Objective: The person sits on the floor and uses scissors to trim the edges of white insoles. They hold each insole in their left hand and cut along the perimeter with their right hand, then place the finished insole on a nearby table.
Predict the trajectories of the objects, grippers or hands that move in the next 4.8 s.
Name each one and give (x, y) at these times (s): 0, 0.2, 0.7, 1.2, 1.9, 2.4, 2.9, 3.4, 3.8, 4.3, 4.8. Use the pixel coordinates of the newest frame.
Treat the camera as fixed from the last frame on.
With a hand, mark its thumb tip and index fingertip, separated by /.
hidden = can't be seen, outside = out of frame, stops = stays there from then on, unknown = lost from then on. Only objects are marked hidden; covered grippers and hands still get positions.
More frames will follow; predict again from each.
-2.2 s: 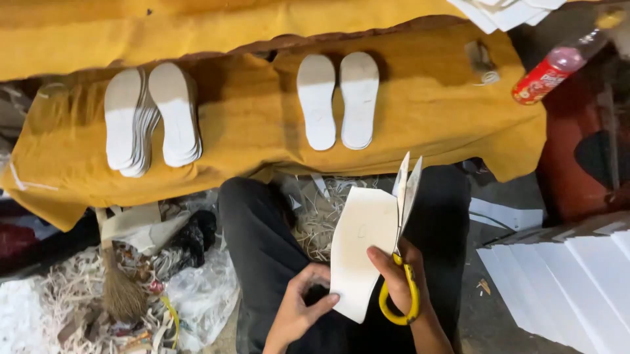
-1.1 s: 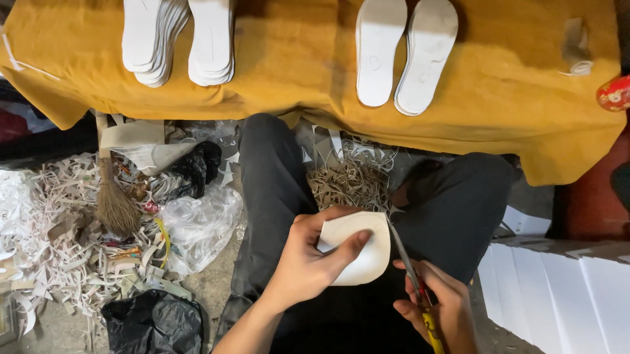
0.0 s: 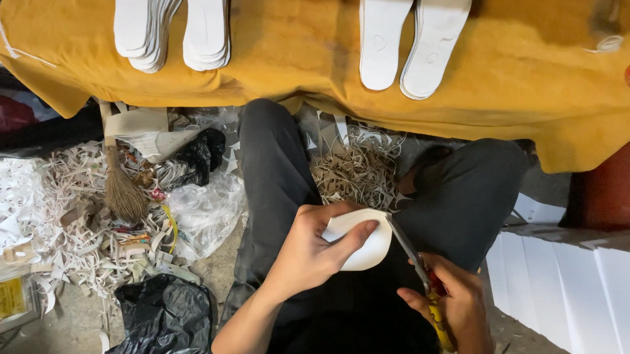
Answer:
white insole sheet: (361, 243) (364, 248) (369, 254) (360, 254) (341, 235) (324, 235) (322, 233) (320, 229) (320, 227) (317, 219) (314, 210)
scissors with yellow and red handles: (425, 282) (428, 281) (432, 285) (440, 282) (423, 265) (411, 282) (418, 282) (408, 283) (409, 284) (418, 282) (417, 282)
left hand: (374, 224)/(367, 231) (376, 224)/(373, 229) (387, 234)/(384, 234) (385, 237)/(386, 229) (359, 270)/(367, 264) (385, 230)/(395, 256) (393, 230)/(385, 259) (380, 225)/(386, 252) (374, 225)/(390, 242) (386, 226)/(388, 245) (389, 223)/(387, 248)
right hand: (399, 288)/(418, 261) (400, 291)/(420, 262) (405, 294)/(429, 263) (409, 297)/(434, 259) (394, 269)/(408, 250) (385, 289)/(393, 251) (389, 289)/(405, 266) (381, 291)/(393, 269) (381, 291)/(396, 269) (388, 289)/(406, 270) (388, 290)/(404, 272)

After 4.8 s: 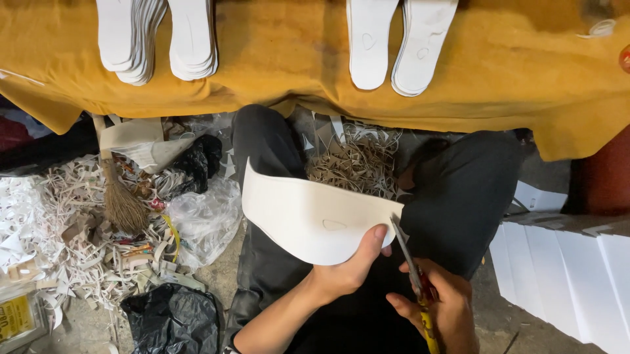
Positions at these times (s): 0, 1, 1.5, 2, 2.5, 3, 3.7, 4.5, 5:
white insole sheet: (309, 218) (314, 203) (320, 189) (330, 190) (336, 188) (344, 185) (326, 175) (334, 176) (343, 179)
left hand: (384, 227)/(385, 253) (386, 231)/(386, 250) (384, 219)/(390, 237) (391, 227)/(394, 244) (393, 230)/(394, 248) (395, 235)/(395, 247) (367, 214)/(361, 225) (378, 227)/(377, 219) (379, 228)/(378, 223)

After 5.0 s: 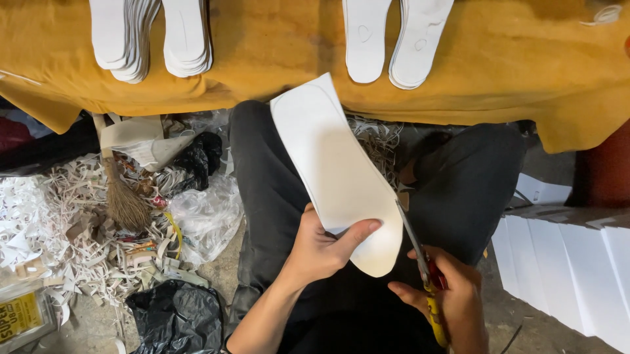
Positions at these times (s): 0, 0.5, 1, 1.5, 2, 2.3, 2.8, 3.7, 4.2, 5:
white insole sheet: (339, 174) (351, 181) (337, 175) (344, 179) (345, 183) (352, 190) (358, 204) (363, 210) (366, 216) (375, 220)
left hand: (375, 224)/(375, 219) (359, 214)/(345, 232) (365, 215)/(366, 219) (370, 217)/(364, 227) (368, 220)/(368, 218) (374, 228)/(371, 232) (372, 237)/(374, 232) (380, 210)/(350, 238) (381, 213)/(354, 242) (383, 214)/(356, 235)
right hand: (391, 284)/(413, 259) (391, 283)/(416, 269) (386, 287)/(407, 261) (386, 289)/(405, 256) (388, 298)/(405, 261) (389, 302)/(407, 257) (384, 301)/(402, 265) (387, 291)/(405, 266) (407, 289)/(403, 258) (402, 280)/(409, 268)

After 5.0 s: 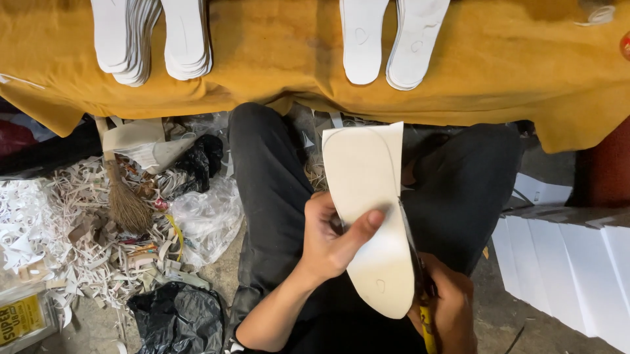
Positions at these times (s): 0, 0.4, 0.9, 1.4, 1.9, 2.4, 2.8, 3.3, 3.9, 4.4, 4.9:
white insole sheet: (371, 218) (371, 227) (376, 234) (373, 235) (376, 245) (376, 244) (374, 250) (366, 251) (365, 243) (358, 246) (354, 252)
scissors with yellow and red handles: (420, 280) (419, 281) (422, 276) (418, 274) (420, 272) (421, 269) (421, 269) (419, 272) (427, 273) (440, 274) (446, 275)
left hand: (379, 212)/(353, 233) (380, 206)/(346, 238) (386, 212)/(356, 243) (380, 191)/(355, 223) (379, 201)/(358, 230) (380, 205)/(365, 228) (381, 214)/(368, 233) (375, 212)/(351, 239) (379, 215)/(350, 239) (381, 226)/(372, 230) (381, 232)/(364, 246)
right hand: (400, 279)/(408, 267) (408, 276)/(402, 255) (420, 271)/(408, 246) (411, 267)/(400, 259) (419, 272)/(403, 257) (430, 273)/(415, 251) (425, 270)/(408, 252) (395, 271)/(411, 258) (396, 277)/(420, 259) (404, 285)/(434, 256) (412, 281)/(442, 260)

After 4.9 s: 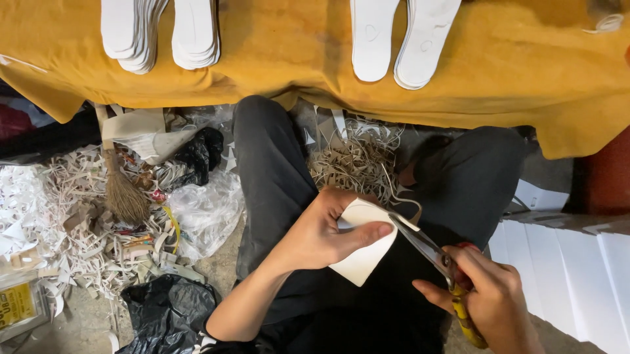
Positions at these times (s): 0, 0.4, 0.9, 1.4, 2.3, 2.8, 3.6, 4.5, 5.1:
white insole sheet: (364, 246) (370, 246) (368, 242) (336, 233) (332, 244) (328, 238) (325, 232) (309, 209) (322, 202)
scissors with yellow and red handles: (450, 274) (455, 273) (458, 273) (420, 267) (421, 276) (425, 271) (423, 273) (436, 273) (443, 273)
left hand: (392, 227)/(374, 241) (399, 231)/(368, 240) (395, 236)/(374, 240) (377, 258)/(399, 240) (392, 218)/(399, 250) (401, 220)/(393, 249) (396, 221)/(390, 241) (387, 220)/(383, 246) (390, 224)/(392, 225)
right hand: (415, 279)/(446, 259) (419, 278)/(446, 255) (425, 279)/(451, 256) (389, 269)/(410, 252) (391, 280)/(410, 257) (395, 276)/(417, 260) (392, 278)/(410, 264) (401, 282)/(433, 255) (409, 282)/(439, 256)

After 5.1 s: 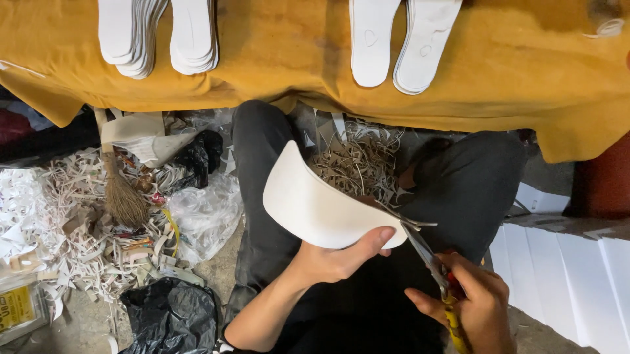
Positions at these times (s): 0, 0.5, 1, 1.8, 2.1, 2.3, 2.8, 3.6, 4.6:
white insole sheet: (321, 210) (322, 201) (332, 193) (355, 190) (352, 189) (340, 171) (304, 156) (293, 160) (298, 169)
scissors with yellow and red handles: (443, 280) (455, 281) (454, 281) (426, 239) (414, 237) (406, 241) (399, 275) (397, 282) (401, 285)
left hand: (389, 234)/(392, 235) (389, 236)/(382, 248) (394, 242)/(387, 251) (392, 237)/(405, 180) (383, 206)/(392, 187) (371, 205)/(372, 196) (345, 195)/(339, 183) (341, 196)/(331, 175) (346, 201)/(336, 180)
right hand: (409, 290)/(439, 263) (418, 290)/(449, 265) (419, 296)/(445, 266) (407, 247)/(401, 248) (391, 241)/(393, 251) (382, 245)/(385, 256) (378, 285)/(379, 264) (378, 302)/(379, 273) (377, 302)/(389, 274)

